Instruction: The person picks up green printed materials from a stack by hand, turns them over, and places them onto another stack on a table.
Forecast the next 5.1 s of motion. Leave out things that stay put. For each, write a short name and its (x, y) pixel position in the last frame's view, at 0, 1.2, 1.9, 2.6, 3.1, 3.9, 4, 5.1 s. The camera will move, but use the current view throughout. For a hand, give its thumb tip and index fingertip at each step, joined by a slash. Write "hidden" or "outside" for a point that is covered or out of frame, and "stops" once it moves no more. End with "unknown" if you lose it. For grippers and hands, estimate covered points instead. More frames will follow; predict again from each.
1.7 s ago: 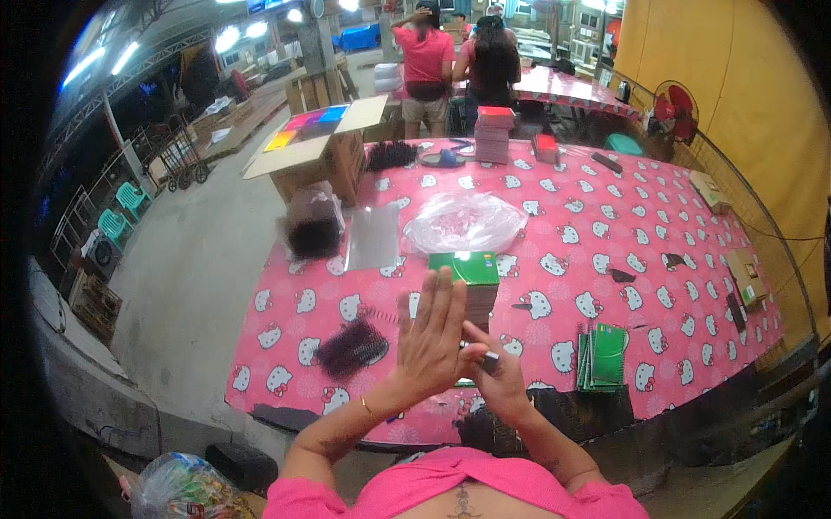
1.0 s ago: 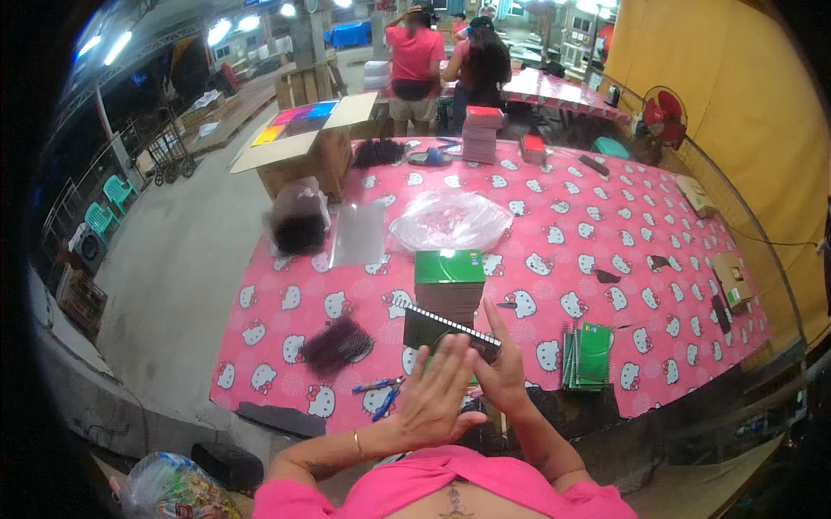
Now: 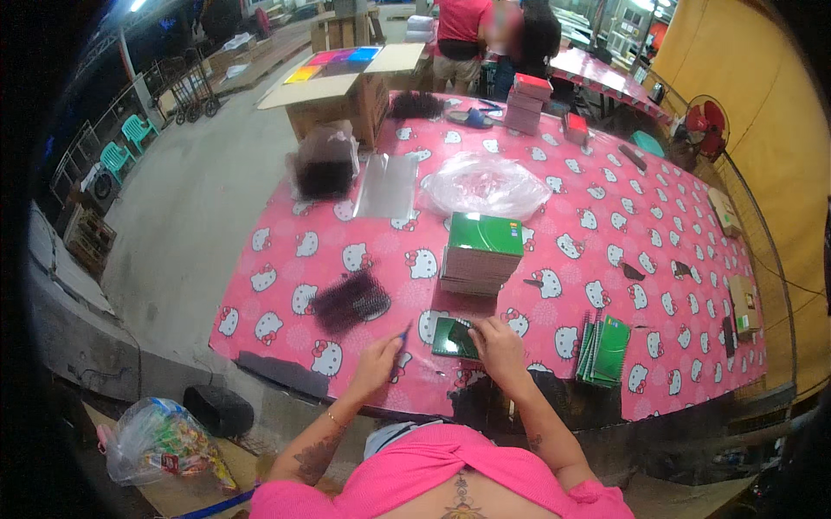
green spiral notebook: (464, 337) (585, 329) (612, 347) stops
green spiral notebook: (486, 234) (486, 234) (486, 234) (485, 231) (486, 233) (472, 338) stops
green notebook cover: (449, 339) (449, 339) (470, 336) stops
left hand: (406, 348)/(410, 341) (416, 362)/(420, 344) (447, 360)/(460, 348) (497, 271)/(502, 251) (484, 262)/(486, 239) (454, 337)/(462, 318) (453, 339)/(461, 320) (426, 323)/(426, 305)
right hand: (472, 333)/(474, 324) (601, 321)/(604, 310) (551, 349)/(551, 334) (488, 341)/(496, 314) (494, 321)/(506, 295) (486, 334)/(495, 318) (483, 335)/(492, 320) (479, 344)/(477, 331)

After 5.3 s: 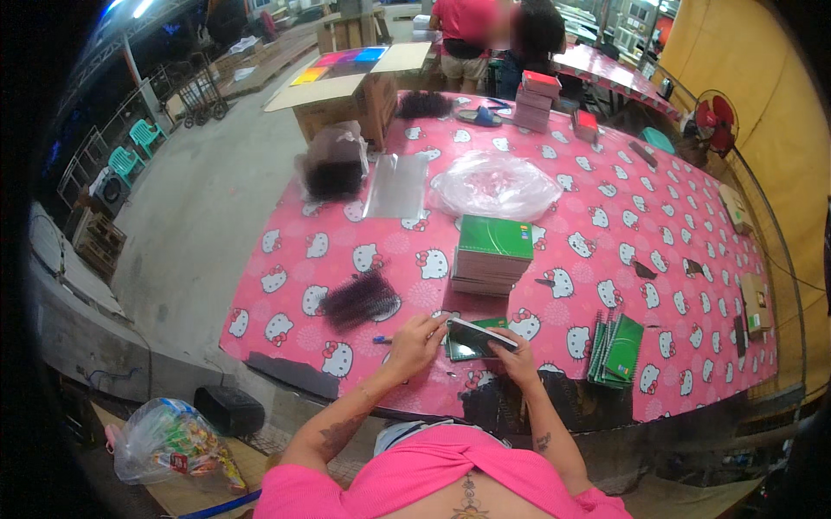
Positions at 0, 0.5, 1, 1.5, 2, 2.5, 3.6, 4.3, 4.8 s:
black spiral coil: (418, 332) (415, 327) (423, 327) (425, 325) (427, 325) (432, 325) (447, 305) (460, 317) (470, 308)
left hand: (445, 330)/(443, 314) (444, 322)/(443, 320) (446, 318)/(446, 321) (452, 319)/(448, 317) (457, 331)/(456, 317) (458, 333)/(460, 321) (487, 355)/(475, 305) (480, 327)/(475, 317) (495, 361)/(487, 303)
right hand: (490, 344)/(488, 331) (489, 343)/(488, 331) (486, 347)/(484, 337) (489, 344)/(487, 337) (487, 347)/(484, 336) (485, 346)/(483, 334) (494, 339)/(496, 324) (487, 342)/(485, 324) (484, 340)/(489, 314)

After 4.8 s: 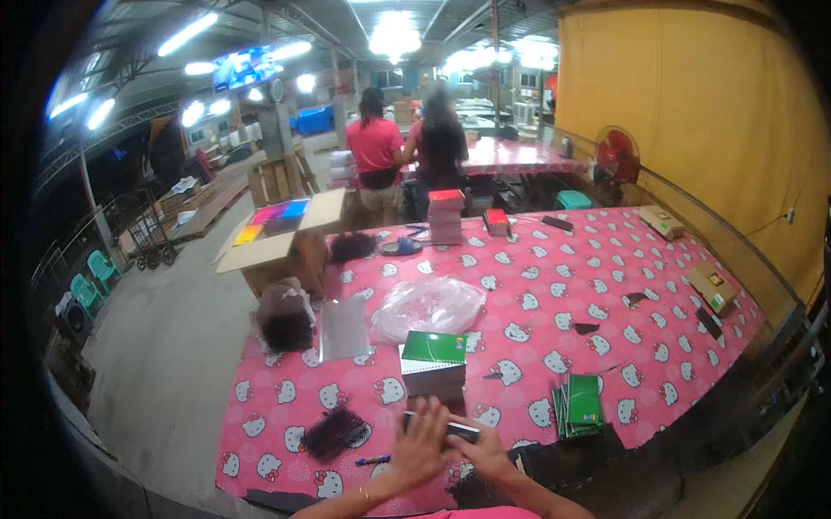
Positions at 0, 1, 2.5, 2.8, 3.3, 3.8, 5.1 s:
green spiral notebook: (444, 429) (459, 418) (437, 441) (439, 442) (438, 443) (441, 442) (577, 396)
blue-handled pliers: (378, 462) (378, 462) (391, 461) (413, 462) (414, 456) (411, 460) (366, 449)
black spiral coil: (426, 418) (466, 409) hidden hidden hidden hidden hidden
left hand: (462, 453)/(439, 410) (486, 468)/(464, 420) (382, 453)/(398, 454) (407, 453)/(420, 455) (415, 449)/(428, 450) (416, 452)/(429, 454) (444, 454)/(444, 438)
right hand: (447, 440)/(445, 418) (462, 452)/(471, 406) (444, 438)/(445, 431) (444, 439)/(444, 430) (444, 440)/(442, 431) (442, 438)/(441, 429) (513, 407)/(522, 380)

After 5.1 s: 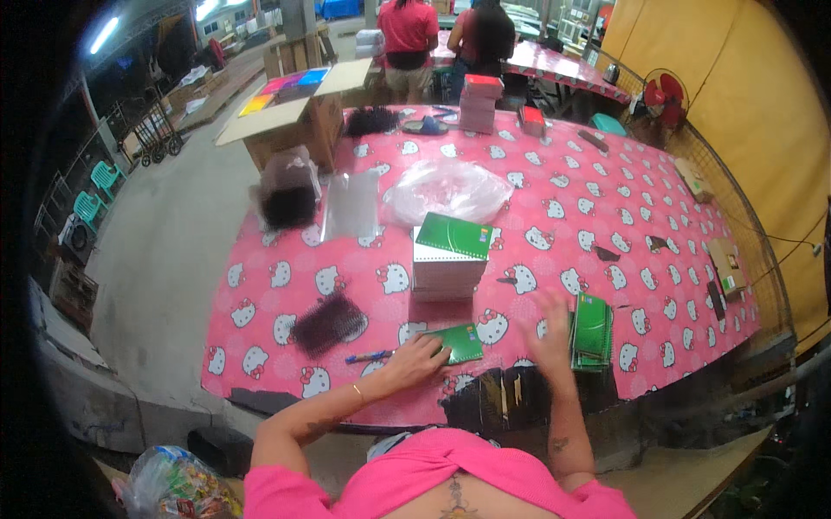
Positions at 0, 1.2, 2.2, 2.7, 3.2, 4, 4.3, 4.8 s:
green spiral notebook: (454, 235) (452, 347) (448, 345) (448, 343) (447, 347) (456, 343) (463, 336) (457, 333)
green notebook cover: (452, 345) (436, 363) stops
black spiral coil: hidden hidden (354, 324) (361, 350) (362, 349) (384, 337) (384, 313) (380, 301)
left hand: (442, 360)/(446, 342) (434, 349)/(437, 330) (377, 337)/(375, 326) (409, 340)/(406, 334) (411, 338)/(411, 327) (427, 341)/(424, 327) (452, 357)/(429, 317) (460, 341)/(437, 294)
right hand: (526, 320)/(542, 292) (456, 346)/(465, 332) (457, 347)/(458, 338) (457, 345)/(458, 337) (457, 346)/(458, 338) (464, 347)/(465, 338) (468, 342)/(472, 334) (465, 340)/(468, 331)

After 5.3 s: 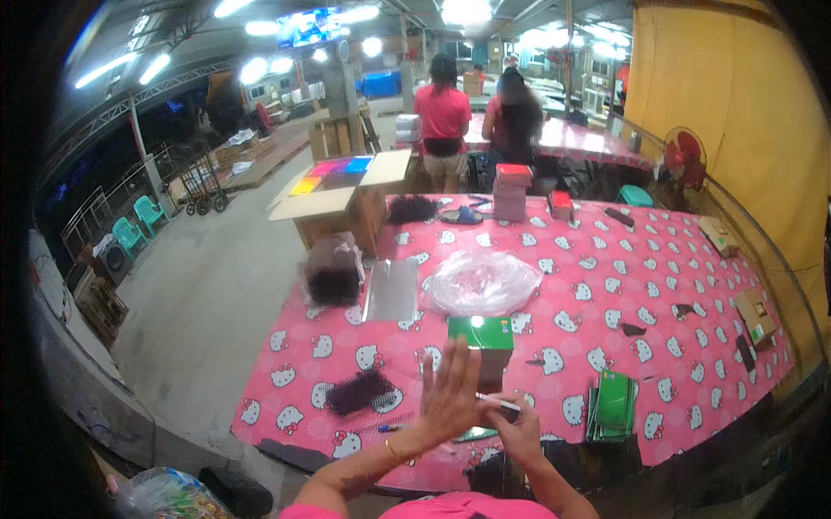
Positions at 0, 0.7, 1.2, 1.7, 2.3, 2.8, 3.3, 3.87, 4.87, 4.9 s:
green spiral notebook: (488, 410) (480, 402) (484, 395) (478, 428) (469, 418) (469, 420) (470, 419) (627, 389) (623, 405) (623, 405)
green notebook cover: (475, 432) (475, 432) (475, 432) (475, 432) (475, 432) (475, 432) (475, 432) (493, 419) (473, 418) (473, 418)
blue-handled pliers: (393, 429) (393, 429) (393, 429) (393, 429) (413, 430) (446, 436) (448, 420) (421, 430) stops
black spiral coil: (435, 376) (480, 388) (486, 382) (477, 419) hidden hidden hidden hidden hidden hidden
left hand: (502, 414)/(482, 366) (506, 441)/(497, 391) (516, 443)/(506, 393) (471, 431)/(476, 421) (417, 448)/(417, 425) (434, 427)/(447, 429) (446, 430)/(448, 416) (464, 424)/(465, 406) (469, 364)/(479, 345) (469, 360)/(479, 341)
right hand: (493, 407)/(497, 395) (492, 408)/(500, 375) (498, 403)/(522, 362) (491, 429)/(489, 407) (477, 416)/(479, 406) (474, 416)/(479, 409) (474, 417)/(479, 411) (636, 383)/(635, 374) (522, 408)/(526, 391) (520, 409)/(524, 392)

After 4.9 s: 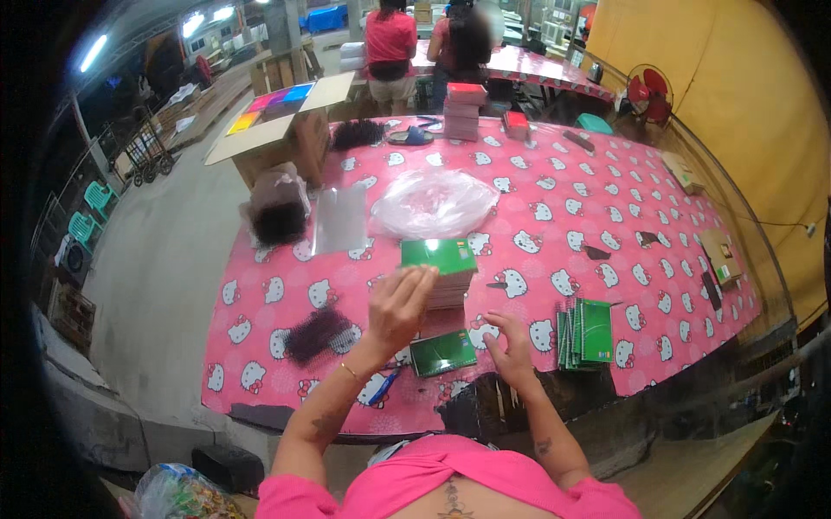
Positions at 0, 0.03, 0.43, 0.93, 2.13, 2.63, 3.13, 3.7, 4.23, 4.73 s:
green spiral notebook: (438, 256) (438, 252) (434, 249) (445, 355) (445, 352) (446, 359) (451, 360) (450, 356) (447, 354) (449, 347)
black spiral coil: hidden hidden hidden hidden (363, 361) (364, 361) (368, 356) (373, 330) (366, 322) (378, 317)
left hand: (424, 291)/(433, 268) (424, 286)/(433, 263) (424, 275)/(430, 260) (393, 345)/(389, 327) (404, 348)/(400, 341) (409, 356)/(408, 343) (421, 360)/(416, 342) (451, 358)/(422, 308) (458, 358)/(432, 305) (473, 357)/(447, 301)
right hand: (487, 335)/(489, 317) (485, 337)/(487, 318) (476, 344)/(481, 323) (455, 356)/(462, 339) (456, 354)/(452, 342) (458, 362)/(452, 349) (463, 365)/(455, 350) (459, 360)/(457, 345) (451, 356)/(450, 335) (452, 353)/(460, 308)

